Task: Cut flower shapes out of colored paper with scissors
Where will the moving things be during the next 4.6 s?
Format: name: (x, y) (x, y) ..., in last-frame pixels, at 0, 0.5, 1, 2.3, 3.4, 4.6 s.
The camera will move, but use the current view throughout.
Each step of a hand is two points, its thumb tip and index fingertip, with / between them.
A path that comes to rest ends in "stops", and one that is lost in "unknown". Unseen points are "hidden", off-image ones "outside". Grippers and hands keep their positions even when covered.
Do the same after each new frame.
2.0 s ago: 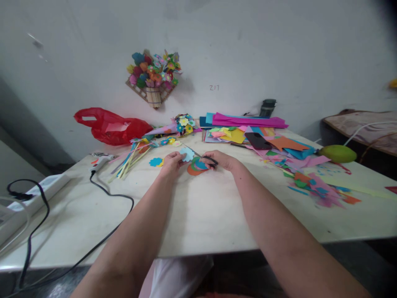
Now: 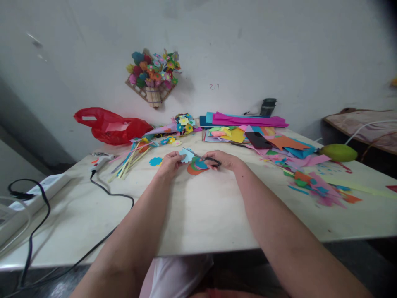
black-handled scissors: (202, 157) (201, 157) (199, 153) (189, 157) (190, 155) (202, 146)
light blue paper flower: (187, 155) (186, 154) (187, 150) (183, 147) (182, 149) (194, 158)
left hand: (185, 156)/(180, 158) (185, 154)/(179, 158) (187, 150)/(180, 157) (184, 150)/(182, 154) (183, 150)/(181, 154) (194, 157)/(190, 159)
right hand: (204, 163)/(202, 163) (203, 162)/(201, 163) (199, 157)/(197, 157) (188, 150)/(188, 159) (184, 155)/(187, 159) (197, 153)/(198, 145)

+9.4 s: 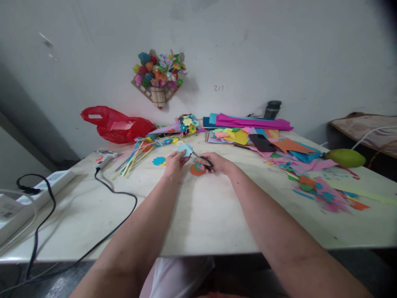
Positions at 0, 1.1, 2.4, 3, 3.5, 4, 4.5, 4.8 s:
black-handled scissors: (198, 156) (200, 154) (198, 154) (198, 154) (206, 149) stops
light blue paper flower: (185, 151) (188, 150) (190, 150) (189, 151) (193, 153) (198, 157) (196, 155) (195, 156)
left hand: (186, 150)/(182, 155) (188, 152)/(184, 154) (190, 153)/(185, 158) (190, 153)/(183, 157) (193, 155)/(187, 157) (197, 159)/(192, 161) (196, 158)/(191, 159) (197, 157)/(194, 158)
right hand: (197, 160)/(199, 164) (197, 157)/(200, 162) (194, 156)/(197, 159) (193, 159)/(196, 159) (199, 153)/(202, 152) (201, 155)/(202, 148) stops

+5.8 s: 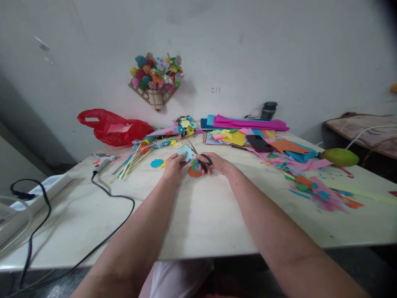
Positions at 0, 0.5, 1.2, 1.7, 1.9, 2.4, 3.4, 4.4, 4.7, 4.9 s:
right hand: (197, 156)/(197, 162) (193, 157)/(195, 163) (192, 156)/(194, 162) (192, 156)/(195, 162) (192, 156)/(195, 162) (192, 157)/(195, 162) (194, 156)/(195, 161) (201, 162)/(203, 167) (201, 164)/(205, 168) (201, 165)/(205, 168)

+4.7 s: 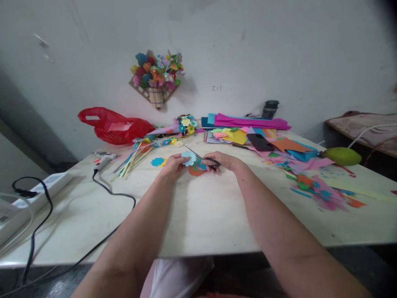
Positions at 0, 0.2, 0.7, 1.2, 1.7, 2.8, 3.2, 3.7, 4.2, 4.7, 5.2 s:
black-handled scissors: (202, 158) (202, 158) (202, 159) (202, 159) (203, 159) (205, 163) (205, 163) (205, 163) (205, 162) (206, 154) (204, 150)
right hand: (202, 163)/(206, 167) (202, 164)/(206, 167) (202, 165)/(206, 167) (204, 164)/(204, 167) (204, 165)/(204, 167) (206, 169)/(204, 169) (205, 169)/(204, 169) (205, 170)/(204, 170) (204, 169)/(203, 168) (204, 157)/(205, 160) (202, 157)/(200, 151)

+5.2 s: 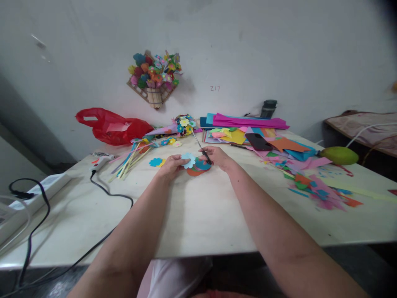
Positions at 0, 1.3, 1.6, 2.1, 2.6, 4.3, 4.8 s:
black-handled scissors: (202, 150) (195, 155) (198, 154) (201, 152) (216, 150) (217, 158) (214, 153)
right hand: (199, 157)/(198, 152) (194, 157)/(197, 164) (196, 155)/(199, 161) (195, 156)/(198, 153) (215, 157)/(219, 154) unknown

